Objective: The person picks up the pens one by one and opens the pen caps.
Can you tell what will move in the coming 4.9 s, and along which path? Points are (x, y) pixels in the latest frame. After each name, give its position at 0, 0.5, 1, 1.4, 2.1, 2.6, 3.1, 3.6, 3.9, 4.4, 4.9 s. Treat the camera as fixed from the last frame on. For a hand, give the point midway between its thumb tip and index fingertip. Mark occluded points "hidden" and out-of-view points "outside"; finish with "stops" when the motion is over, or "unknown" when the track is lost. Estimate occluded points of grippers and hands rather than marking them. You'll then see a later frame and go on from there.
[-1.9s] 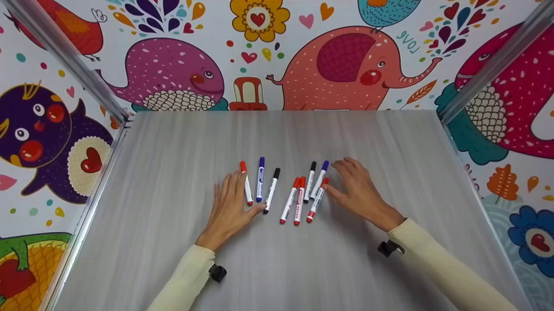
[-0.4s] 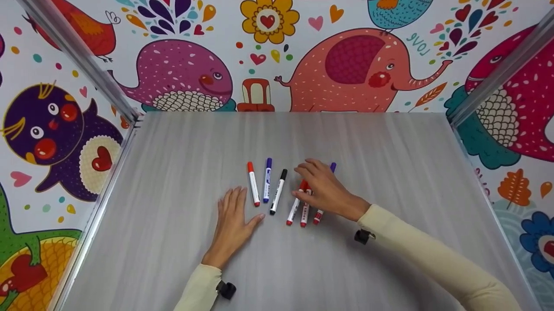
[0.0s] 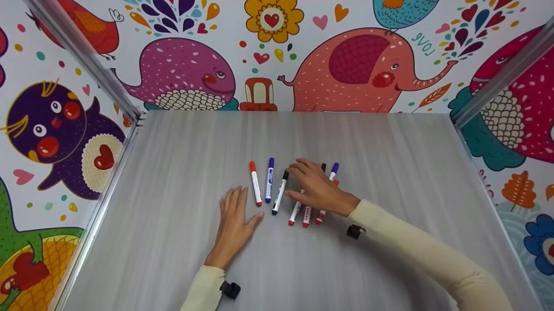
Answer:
white marker with red end: (256, 187) (256, 187) (256, 187) (256, 187) (256, 187) (255, 186) (258, 188) (267, 193) (273, 193) (288, 197) (301, 199)
red marker cap: (253, 167) (253, 167) (253, 167) (253, 167) (253, 167) (251, 167) (253, 168) (263, 170) (270, 170) (286, 174) (301, 176)
left hand: (254, 205) (253, 203) (255, 203) (257, 202) (258, 200) (259, 200) (261, 203) (270, 208) (276, 208) (289, 212) (302, 215)
right hand: (285, 186) (275, 182) (265, 182) (258, 179) (249, 172) (248, 174) (251, 173) (260, 174) (268, 174) (282, 177) (298, 179)

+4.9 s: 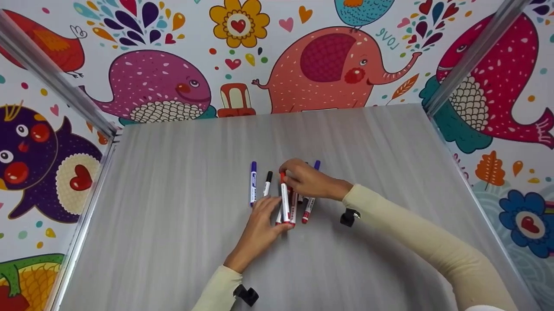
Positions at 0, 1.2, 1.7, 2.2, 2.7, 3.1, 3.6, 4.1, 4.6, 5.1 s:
red marker cap: (283, 177) (293, 180) (296, 178) (300, 186) (303, 196) (304, 200) stops
left hand: (287, 216) (296, 219) (294, 213) (290, 208) (289, 208) (290, 208) (291, 209) (293, 209) (296, 211) (297, 210)
right hand: (281, 180) (289, 185) (291, 183) (294, 192) (297, 201) (298, 205) (297, 209) stops

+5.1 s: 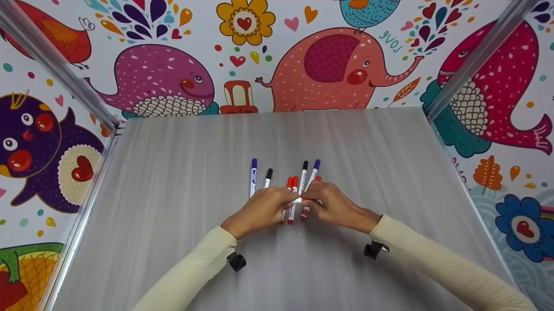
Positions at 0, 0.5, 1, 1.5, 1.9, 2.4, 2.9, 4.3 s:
white marker with red end: (294, 200) (294, 203) (294, 201) (295, 202) (296, 203) (277, 200) (269, 201) (250, 200)
red marker cap: (305, 200) (304, 202) (304, 201) (305, 202) (306, 203) (331, 182) (333, 181) (339, 183)
left hand: (296, 207) (296, 209) (298, 208) (298, 210) (298, 210) (282, 206) (275, 207) (256, 206)
right hand: (299, 207) (298, 209) (299, 209) (300, 210) (301, 211) (322, 191) (325, 189) (335, 191)

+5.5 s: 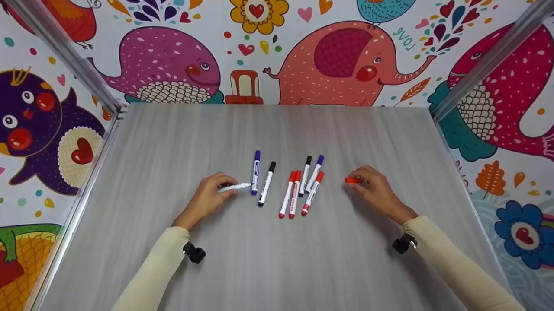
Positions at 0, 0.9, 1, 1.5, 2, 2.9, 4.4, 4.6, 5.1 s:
white marker with red end: (232, 187) (225, 184) (225, 183) (224, 183) (224, 182) (224, 182) (218, 182) stops
left hand: (237, 192) (229, 187) (229, 187) (228, 186) (228, 185) (228, 185) (240, 191) (243, 192) (251, 196)
right hand: (348, 187) (352, 188) (353, 188) (351, 188) (352, 188) (350, 187) (315, 178) (308, 176) (293, 172)

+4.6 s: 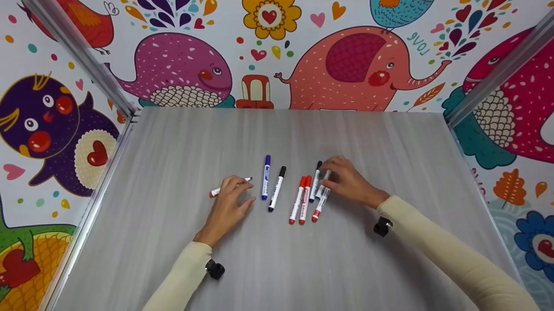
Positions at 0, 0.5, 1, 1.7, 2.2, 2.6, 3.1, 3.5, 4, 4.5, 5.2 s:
white marker with blue cap: (266, 177) (266, 177) (266, 177) (266, 177) (266, 177) (266, 177) (266, 177) (265, 178) (268, 178) (278, 182) (291, 189)
left hand: (253, 197) (261, 201) (263, 201) (261, 199) (263, 198) (265, 197) (266, 197) (266, 197) (266, 197) (274, 200) (286, 205)
right hand: (319, 182) (304, 178) (296, 172) (282, 170) (279, 168) (273, 167) (266, 167) (264, 168) (268, 166) (281, 169) (295, 176)

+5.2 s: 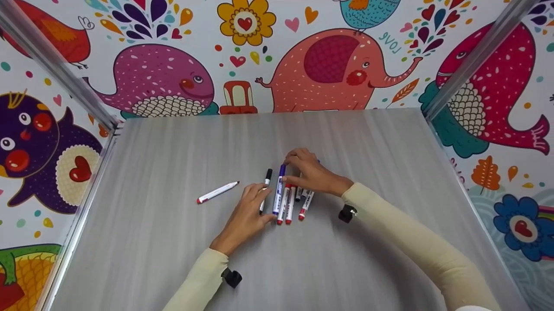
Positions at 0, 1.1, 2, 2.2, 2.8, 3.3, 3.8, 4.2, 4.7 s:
white marker with blue cap: (279, 190) (289, 200) (284, 203) (284, 203) (287, 205) (291, 205) stops
left hand: (274, 207) (290, 212) (287, 205) (287, 207) (291, 210) (295, 213) (298, 213) stops
right hand: (282, 177) (285, 184) (285, 185) (287, 188) (291, 194) (298, 199) (302, 205) (302, 210) (297, 212)

